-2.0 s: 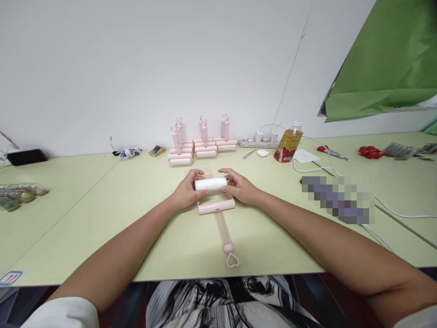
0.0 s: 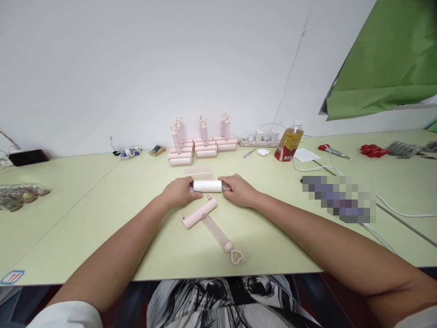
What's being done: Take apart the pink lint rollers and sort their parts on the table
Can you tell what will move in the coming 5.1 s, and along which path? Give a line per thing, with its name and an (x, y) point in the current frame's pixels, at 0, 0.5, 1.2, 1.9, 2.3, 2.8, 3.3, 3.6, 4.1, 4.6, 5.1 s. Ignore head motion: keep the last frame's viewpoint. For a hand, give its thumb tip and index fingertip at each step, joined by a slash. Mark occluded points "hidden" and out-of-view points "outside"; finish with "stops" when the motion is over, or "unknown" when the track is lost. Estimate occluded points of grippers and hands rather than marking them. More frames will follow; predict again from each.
white adhesive roll: (208, 186) (209, 179) (219, 168) (218, 165) (223, 160) (211, 167) (175, 163) (182, 165) stops
pink roller frame: (200, 213) (200, 213) (200, 213) (200, 213) (200, 213) (200, 213) (200, 213) (200, 213) (201, 212) (196, 183) (196, 194)
clear handle tube: (215, 231) (215, 231) (215, 231) (215, 231) (215, 231) (215, 231) (215, 231) (215, 231) (215, 231) (209, 189) (208, 193)
round pink end cap: (225, 186) (225, 183) (216, 186) (205, 190) (206, 185) (205, 182) (205, 182) (205, 182) (205, 182) hidden hidden
left hand: (201, 195)/(193, 190) (199, 194)/(192, 188) (196, 181)/(192, 169) (198, 186)/(199, 185) (207, 186)/(208, 185) (208, 178)/(204, 173) (179, 163)/(176, 163) (186, 170)/(183, 166) (213, 212)/(199, 212) (203, 181)/(195, 181) (204, 191)/(210, 190)
right hand: (226, 191)/(216, 181) (219, 184)/(218, 175) (227, 169)/(228, 167) (224, 169)/(227, 169) (228, 165)/(230, 166) (219, 172)/(218, 169) (215, 179)/(214, 170) (213, 183)/(214, 168) (215, 182)/(219, 163) (215, 201)/(210, 194) (216, 202)/(214, 198)

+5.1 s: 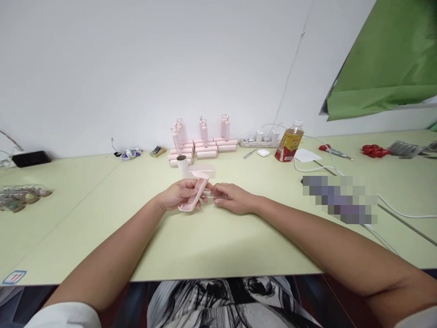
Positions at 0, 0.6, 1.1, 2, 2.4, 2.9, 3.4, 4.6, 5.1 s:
pink roller frame: (196, 194) (199, 195) (205, 201) (196, 166) (207, 182) (207, 180) (206, 180) (201, 178) (201, 178)
clear handle tube: (208, 193) (211, 191) (203, 195) (191, 201) (194, 211) (194, 210) (193, 209) (208, 193) (209, 199)
pink heart-shaped handle cap: hidden hidden hidden hidden hidden hidden hidden (226, 191) (218, 197)
left hand: (204, 191)/(211, 190) (206, 194)/(207, 196) (213, 202)/(207, 206) (195, 165)/(194, 164) (202, 179)/(201, 182) (202, 178)/(201, 180) (203, 178)/(200, 181) (208, 194)/(204, 200) (216, 204)/(211, 205)
right hand: (216, 202)/(215, 199) (216, 201)/(215, 198) (219, 204)/(211, 201) (199, 201)/(201, 201) (200, 210)/(204, 206) (198, 209)/(203, 205) (199, 211)/(203, 207) (216, 198)/(221, 201) (211, 192)/(219, 207)

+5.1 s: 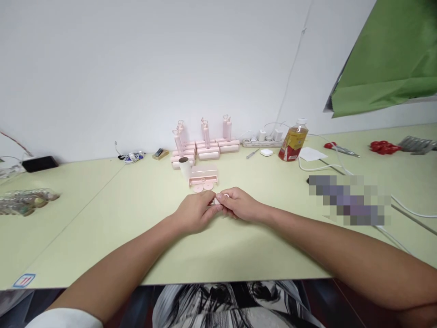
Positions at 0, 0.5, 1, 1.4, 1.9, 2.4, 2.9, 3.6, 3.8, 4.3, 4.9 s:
clear handle tube: (212, 201) (196, 178) (193, 164) (173, 161) (180, 174) stops
pink heart-shaped handle cap: (221, 199) (224, 188) (221, 190) (220, 194) (198, 161) (181, 159) (179, 165) stops
pink roller frame: (208, 149) (208, 149) (208, 149) (208, 149) (208, 149) (208, 149) (208, 150) (210, 151) (216, 153) (235, 159) (214, 194)
clear handle tube: (206, 138) (206, 138) (206, 138) (206, 138) (206, 138) (206, 138) (206, 138) (209, 137) (216, 140) (232, 142) (191, 192)
pink heart-shaped handle cap: (206, 125) (206, 125) (206, 125) (206, 125) (206, 125) (206, 125) (206, 125) (208, 126) (217, 129) (229, 120) (165, 190)
translucent roller cover: (209, 156) (209, 156) (209, 156) (209, 156) (208, 156) (207, 156) (207, 156) (207, 157) (213, 159) (233, 168) (227, 196)
white adhesive roll: hidden hidden hidden hidden hidden hidden hidden hidden hidden (236, 167) (226, 195)
left hand: (220, 206)/(215, 207) (202, 181)/(202, 183) (189, 175)/(178, 175) (187, 171)/(184, 170) (186, 183)/(184, 180) (189, 184)/(186, 182) (183, 193)/(180, 187) (185, 201)/(174, 202) (190, 211)/(176, 208) (207, 193)/(203, 195) (215, 193)/(216, 198)
right hand: (214, 195)/(223, 209) (224, 183)/(224, 194) (220, 186)/(221, 195) (217, 194)/(218, 194) (200, 163)/(204, 167) (181, 162)/(181, 158) (213, 150)/(208, 150) (215, 158)/(210, 153) (219, 160)/(219, 152) (242, 167)/(245, 156) (228, 203)/(220, 180)

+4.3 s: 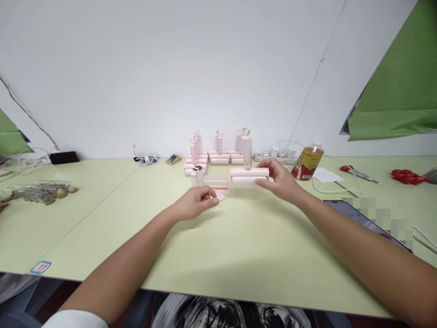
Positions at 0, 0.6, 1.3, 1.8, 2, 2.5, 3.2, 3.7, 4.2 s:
pink roller frame: (249, 172) (227, 204) (220, 207) (223, 213) (226, 203) (244, 192) (221, 206) (225, 196) (226, 222)
clear handle tube: (247, 156) (206, 200) (205, 196) (208, 199) (209, 196) (226, 196) (205, 225) (211, 218) (207, 220)
pink heart-shaped handle cap: (247, 135) (184, 195) (187, 185) (192, 187) (188, 189) (208, 197) (188, 230) (194, 223) (191, 222)
translucent roller cover: (249, 181) (250, 208) (256, 184) (253, 182) stops
white adhesive roll: (249, 180) (238, 207) (228, 211) (233, 218) (237, 205) (254, 191) (234, 211) (237, 205) (255, 186)
left hand: (220, 203)/(215, 204) (229, 203)/(228, 208) (222, 203)/(218, 211) (228, 209)/(221, 215) (228, 202)/(218, 215) (211, 188)/(215, 187) (227, 206)/(228, 196) (226, 205)/(228, 191) (237, 184)/(244, 175)
right hand: (255, 181)/(258, 170) (240, 215)/(232, 191) (264, 187)/(255, 178) (260, 188)/(255, 171) (252, 186)/(250, 174) (247, 192)/(247, 188) (229, 222)/(228, 197) (232, 216)/(232, 191) (249, 193)/(254, 176)

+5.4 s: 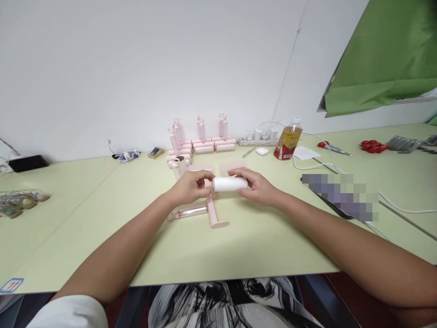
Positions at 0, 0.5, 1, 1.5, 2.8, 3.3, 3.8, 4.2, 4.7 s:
white adhesive roll: (230, 184) (226, 180) (227, 180) (231, 178) (263, 159) (260, 161) (257, 162) (249, 160) (249, 160)
round pink end cap: (213, 184) (206, 177) (205, 175) (206, 172) hidden hidden (233, 184) stops
left hand: (211, 189)/(216, 182) (205, 178)/(207, 169) (204, 172)/(207, 171) (215, 173)/(210, 169) (244, 189)/(240, 188) (248, 183)/(243, 183) (229, 177)/(230, 178) (197, 202)/(192, 205) (195, 216)/(189, 214)
right hand: (240, 191)/(227, 175) (239, 183)/(231, 175) (238, 188)/(233, 176) (235, 183)/(231, 173) (260, 154)/(259, 157) (258, 149)/(258, 158) (260, 151)/(255, 158) (251, 173)/(253, 175) (244, 182)/(238, 184)

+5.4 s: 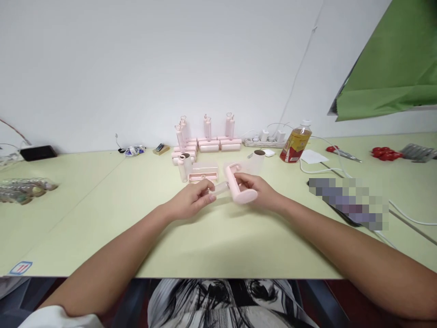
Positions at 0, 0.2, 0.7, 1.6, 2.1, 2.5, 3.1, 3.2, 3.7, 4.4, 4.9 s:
pink roller frame: (234, 185) (241, 194) (235, 193) (243, 168) (236, 174) (234, 175) (240, 175) stops
clear handle tube: (218, 189) (222, 197) (219, 194) (208, 181) (212, 186) (214, 187) (220, 189) (228, 199) (230, 196) (277, 157) (263, 163)
left hand: (215, 196)/(211, 196) (221, 203)/(217, 201) (217, 199)/(214, 196) (205, 189)/(204, 184) (209, 195)/(208, 192) (211, 196)/(210, 192) (217, 201)/(215, 196) (221, 206)/(216, 200) (225, 211)/(209, 212) (221, 202)/(207, 200) (224, 207)/(219, 206)
right hand: (236, 188)/(227, 180) (229, 200)/(220, 185) (235, 191)/(222, 187) (248, 170)/(250, 172) (241, 170)/(240, 172) (240, 173)/(241, 176) (227, 202)/(221, 182) (222, 207)/(214, 188) (232, 200)/(225, 194) (269, 154)/(275, 162) (258, 168)/(260, 168)

